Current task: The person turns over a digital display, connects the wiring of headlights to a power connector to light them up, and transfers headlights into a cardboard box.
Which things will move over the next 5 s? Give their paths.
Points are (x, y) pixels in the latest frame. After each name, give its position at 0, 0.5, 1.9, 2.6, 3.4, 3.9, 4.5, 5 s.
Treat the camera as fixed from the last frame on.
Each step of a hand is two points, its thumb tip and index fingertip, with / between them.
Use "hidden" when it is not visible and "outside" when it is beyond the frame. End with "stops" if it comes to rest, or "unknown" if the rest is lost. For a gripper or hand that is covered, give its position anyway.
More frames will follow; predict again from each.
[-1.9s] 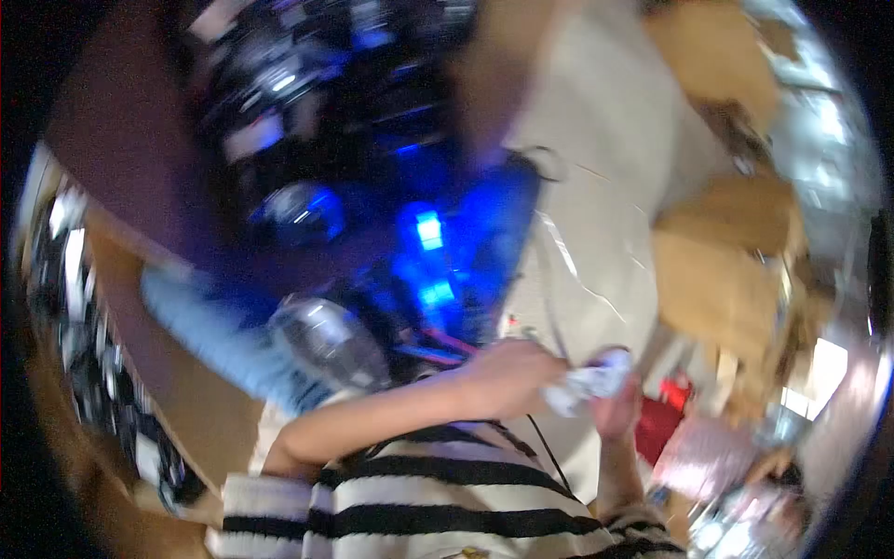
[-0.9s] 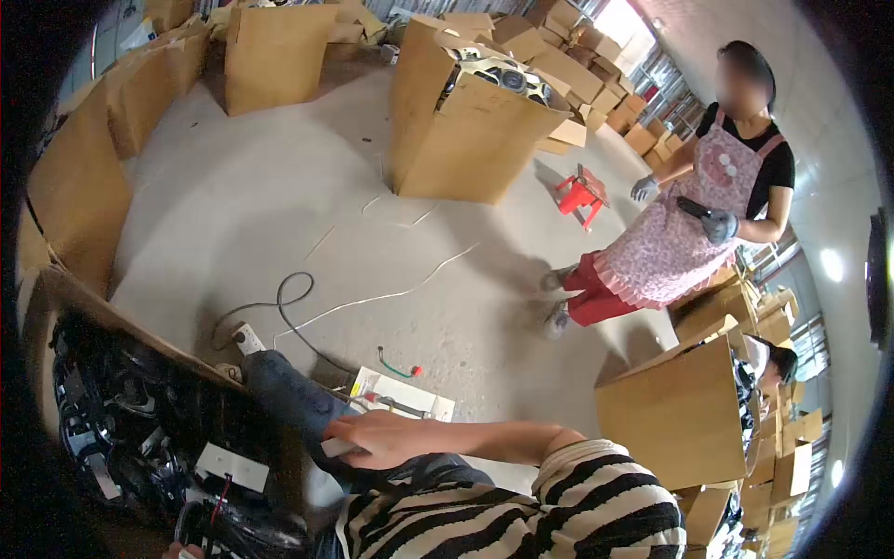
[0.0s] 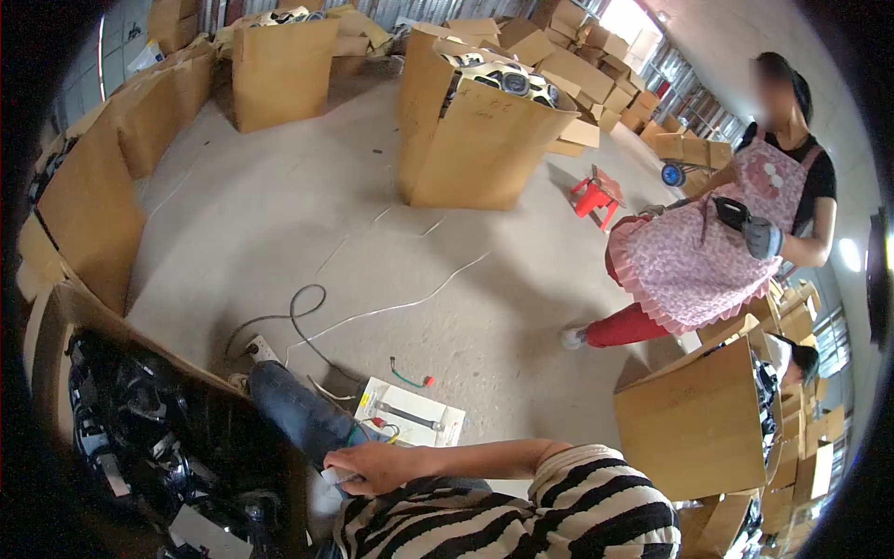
white power connector with cable: (337, 475) (312, 498) hidden (327, 471) (348, 498) (315, 474) (247, 511) hidden
right hand: (349, 488)/(334, 473) (331, 499)/(316, 484) unknown

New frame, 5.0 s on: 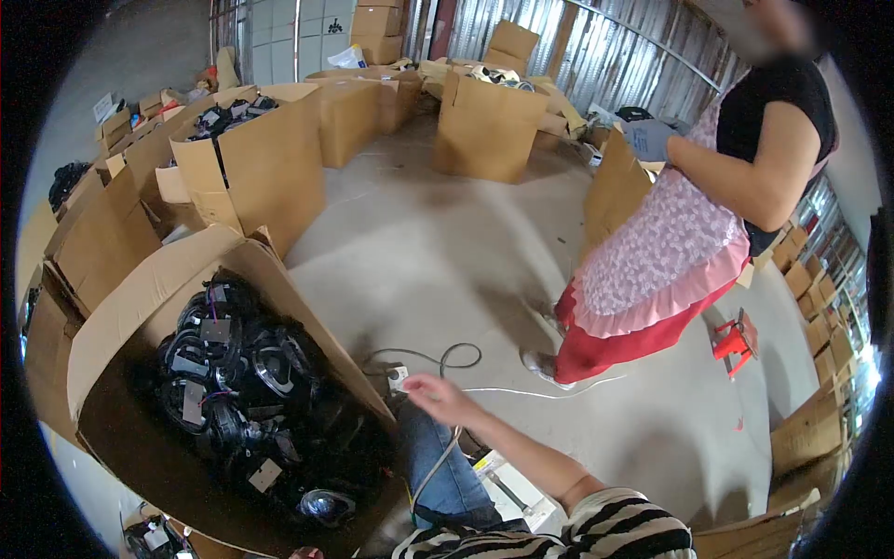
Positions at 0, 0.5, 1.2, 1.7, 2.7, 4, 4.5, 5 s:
black digital display panel: (633, 116) (633, 116) (633, 116) (633, 116) (316, 356) (293, 418) (298, 419) (324, 403)
left hand: (317, 552)/(311, 556) (313, 544)/(308, 549) (306, 547)/(308, 545) (305, 544)/(305, 543) (348, 452)/(348, 440) (319, 437)/(330, 428) (316, 434)/(333, 425) (348, 426)/(350, 407)
right hand: (409, 399)/(403, 390) (489, 296)/(480, 290) (556, 215)/(546, 212) (587, 172)/(575, 173) (393, 425)/(381, 415) (404, 466)/(398, 444) (408, 464)/(405, 439) (420, 448)/(415, 428)

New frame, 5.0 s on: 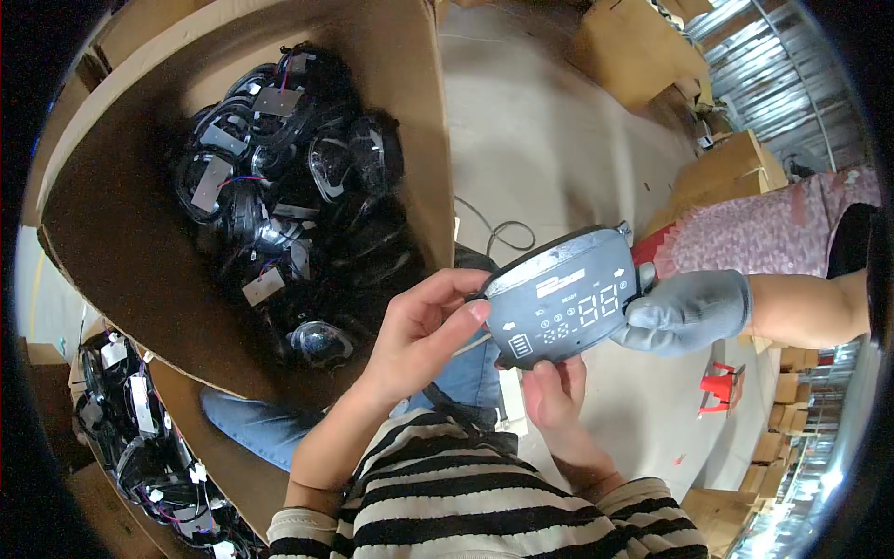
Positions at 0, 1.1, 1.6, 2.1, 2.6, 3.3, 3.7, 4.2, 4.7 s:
black digital display panel: (559, 299) (567, 323) (565, 327) (600, 320) (595, 303) (564, 303) (550, 330) (553, 388) (566, 376)
left hand: (481, 310)/(490, 281) (468, 305)/(483, 285) (466, 305)/(480, 285) (471, 302)/(483, 284) (465, 300)/(478, 279) (457, 300)/(469, 279) (452, 351)/(464, 325) (447, 406)/(464, 388) (449, 400)/(465, 387)
right hand: (535, 362)/(534, 332) (501, 388)/(496, 359) (494, 388)/(495, 357) (498, 385)/(497, 354) (495, 380)/(494, 361) (488, 381)/(490, 367) (495, 369)/(492, 334) (515, 353)/(514, 316) (519, 352)/(520, 316)

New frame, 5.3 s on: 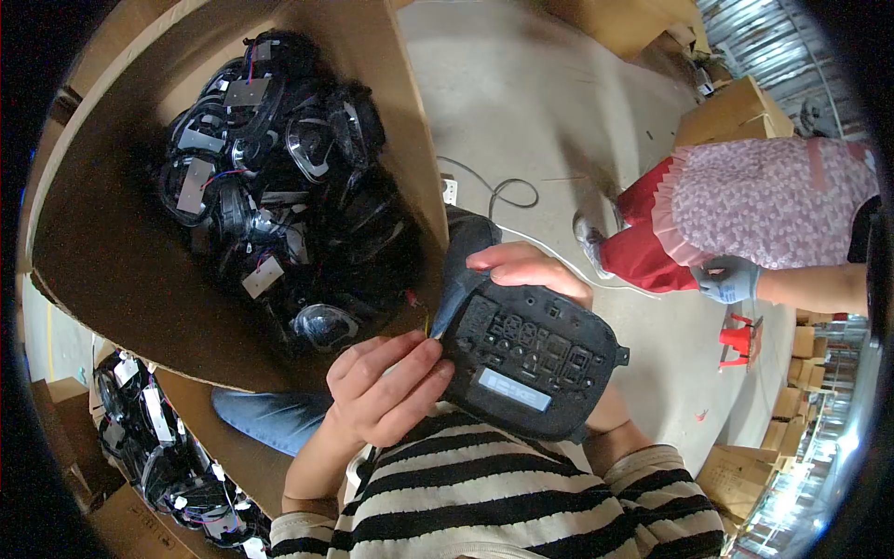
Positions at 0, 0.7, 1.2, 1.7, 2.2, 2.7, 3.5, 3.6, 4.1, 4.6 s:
black digital display panel: (531, 361) (537, 368) (541, 370) (548, 369) (557, 377) (558, 378) (572, 376) (574, 377) (563, 387) (572, 381)
left hand: (431, 383)/(444, 363) (436, 395)/(451, 381) (444, 396)/(460, 389) (452, 395)/(467, 391) (462, 399)/(476, 402) (466, 403)/(477, 404) (469, 402)/(482, 400) (470, 405)/(485, 402) (467, 412)/(483, 409) (473, 408)/(485, 411)
right hand: (504, 320)/(493, 278) (509, 336)/(508, 297) (515, 345)/(516, 308) (527, 343)/(529, 305) (539, 353)/(542, 317) (539, 349)/(546, 316) (542, 335)/(543, 314) (545, 343)/(553, 315) unknown

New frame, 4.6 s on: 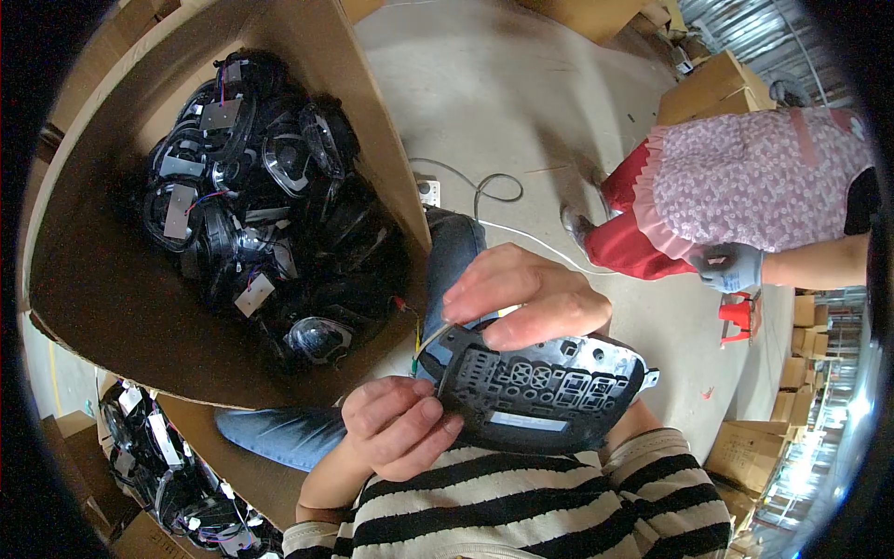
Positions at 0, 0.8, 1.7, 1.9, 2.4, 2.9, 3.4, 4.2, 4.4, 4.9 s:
black digital display panel: (541, 390) (543, 399) (552, 353) (558, 334) (582, 317) (592, 369) (593, 423) (594, 362) (598, 361) (466, 230)
left hand: (450, 417)/(458, 422) (448, 421)/(454, 421) (450, 403)/(454, 395) (452, 396)/(464, 385) (464, 404)/(487, 392) (472, 422)/(495, 419) (492, 440)/(498, 429) (478, 409)/(482, 402) (476, 414)/(485, 408) (370, 316)/(361, 269)
right hand: (500, 363)/(497, 339) (498, 367)/(487, 349) (491, 336)/(483, 304) (494, 322)/(486, 285) (517, 318)/(504, 294) (528, 356)/(514, 334) (543, 388)/(519, 366) (535, 340)/(514, 315) (539, 334)/(509, 310) (480, 347)/(459, 318)

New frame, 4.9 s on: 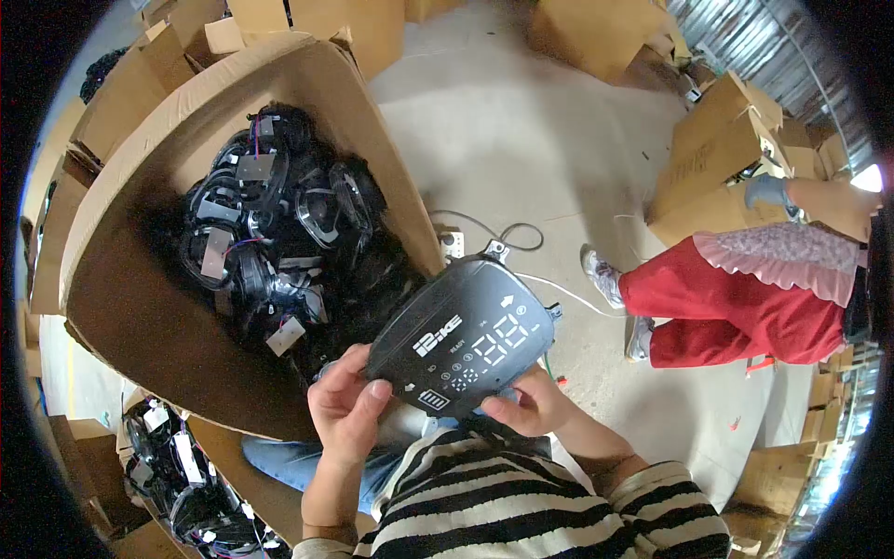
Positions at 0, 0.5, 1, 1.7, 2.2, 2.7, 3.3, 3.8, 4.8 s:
black digital display panel: (461, 338) (464, 360) (473, 355) (493, 382) (506, 380) (536, 346) (617, 204) hidden hidden
white power connector with cable: (427, 421) (427, 421) (427, 421) (427, 421) (427, 421) (427, 421) (427, 421) (410, 429) (418, 434)
left hand: (385, 393)/(379, 352) (381, 396)/(377, 351) (392, 393)/(392, 342) (414, 414)/(412, 362) (425, 406)/(426, 349) (455, 378)/(455, 318) (410, 349)/(415, 323) (405, 405)/(404, 399) (367, 409)/(358, 400)
right hand: (480, 416)/(464, 390) (476, 431)/(463, 404) (480, 426)/(472, 400) (490, 436)/(485, 411) (493, 430)/(491, 407) (525, 402)/(515, 377) (507, 364)/(489, 352) (453, 426)/(456, 406) (483, 402)/(494, 402)

